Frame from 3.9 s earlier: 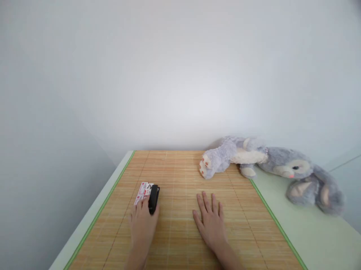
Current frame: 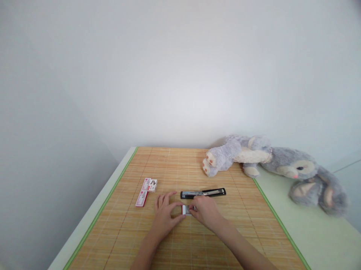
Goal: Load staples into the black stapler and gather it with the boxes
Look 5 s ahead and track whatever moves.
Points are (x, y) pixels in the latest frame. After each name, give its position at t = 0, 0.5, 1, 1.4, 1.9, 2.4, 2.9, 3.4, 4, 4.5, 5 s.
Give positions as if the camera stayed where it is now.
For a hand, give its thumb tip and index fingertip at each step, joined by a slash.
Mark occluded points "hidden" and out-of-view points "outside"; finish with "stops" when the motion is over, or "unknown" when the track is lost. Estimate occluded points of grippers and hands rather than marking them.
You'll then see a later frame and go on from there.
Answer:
black stapler: (203, 194) (203, 194) (203, 194) (203, 194) (203, 194) (202, 198) (202, 198) (201, 198) (205, 197) (191, 198) (193, 195)
red and white staple box with grey picture: (189, 210) (193, 210) (194, 210) (198, 212) (198, 211) (197, 212) (197, 212) (197, 212) (197, 212) (197, 212) (203, 210)
left hand: (183, 216)/(183, 206) (183, 215)/(183, 205) (184, 215)/(184, 205) (190, 219)/(190, 208) (185, 201)/(182, 188) (188, 205)/(188, 197) (189, 206)/(188, 197) (188, 205)/(188, 196) (188, 205)/(188, 197) (189, 206)/(188, 198) (194, 227)/(208, 219)
right hand: (192, 209)/(191, 211) (199, 206)/(199, 209) (202, 208)/(202, 211) (206, 217)/(203, 211) (200, 213)/(196, 211) (196, 200)/(194, 199) (194, 199)/(193, 198) (195, 203)/(193, 202) (220, 198)/(218, 194) (194, 202)/(193, 198) (194, 199)/(193, 193)

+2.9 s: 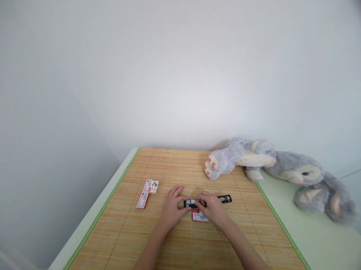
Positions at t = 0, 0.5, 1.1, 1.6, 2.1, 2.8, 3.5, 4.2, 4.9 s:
black stapler: (204, 202) (203, 202) (207, 201) (193, 201) (195, 198) (201, 204) (197, 203) stops
red and white staple box with grey picture: (199, 216) (199, 216) (199, 216) (199, 216) (205, 215) (189, 210) (190, 209) (190, 209) hidden
red-bordered white staple box: (143, 200) (143, 200) (143, 200) (143, 200) (143, 200) (143, 200) (143, 200) (172, 207) (190, 208)
left hand: (190, 209)/(190, 200) (190, 208)/(189, 200) (190, 209)/(190, 201) (191, 209)/(189, 201) (196, 232)/(211, 224) (192, 222)/(194, 201) (184, 209)/(181, 191) (174, 210)/(171, 203) (190, 223)/(192, 200)
right hand: (196, 203)/(195, 202) (197, 207)/(195, 205) (223, 202)/(221, 198) (196, 206)/(195, 201) (196, 203)/(195, 196) (202, 200)/(201, 201) (202, 201)/(203, 197) stops

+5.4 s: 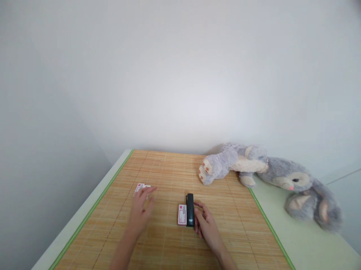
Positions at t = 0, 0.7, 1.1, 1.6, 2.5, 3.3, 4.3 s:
black stapler: (190, 210) (190, 210) (190, 210) (190, 210) (190, 209) (227, 208) (238, 209)
red-bordered white staple box: (139, 187) (160, 199) (182, 214) (183, 214) (182, 214) (223, 213) (232, 214)
small white box with stapler picture: (147, 187) (147, 187) (147, 187) (145, 193) (182, 198) (217, 199) (226, 198)
left hand: (153, 201)/(156, 188) (157, 208)/(159, 190) (180, 227)/(188, 206) (146, 188)/(146, 187) (183, 193)/(183, 193) (221, 208)/(210, 193) (229, 218)/(226, 197)

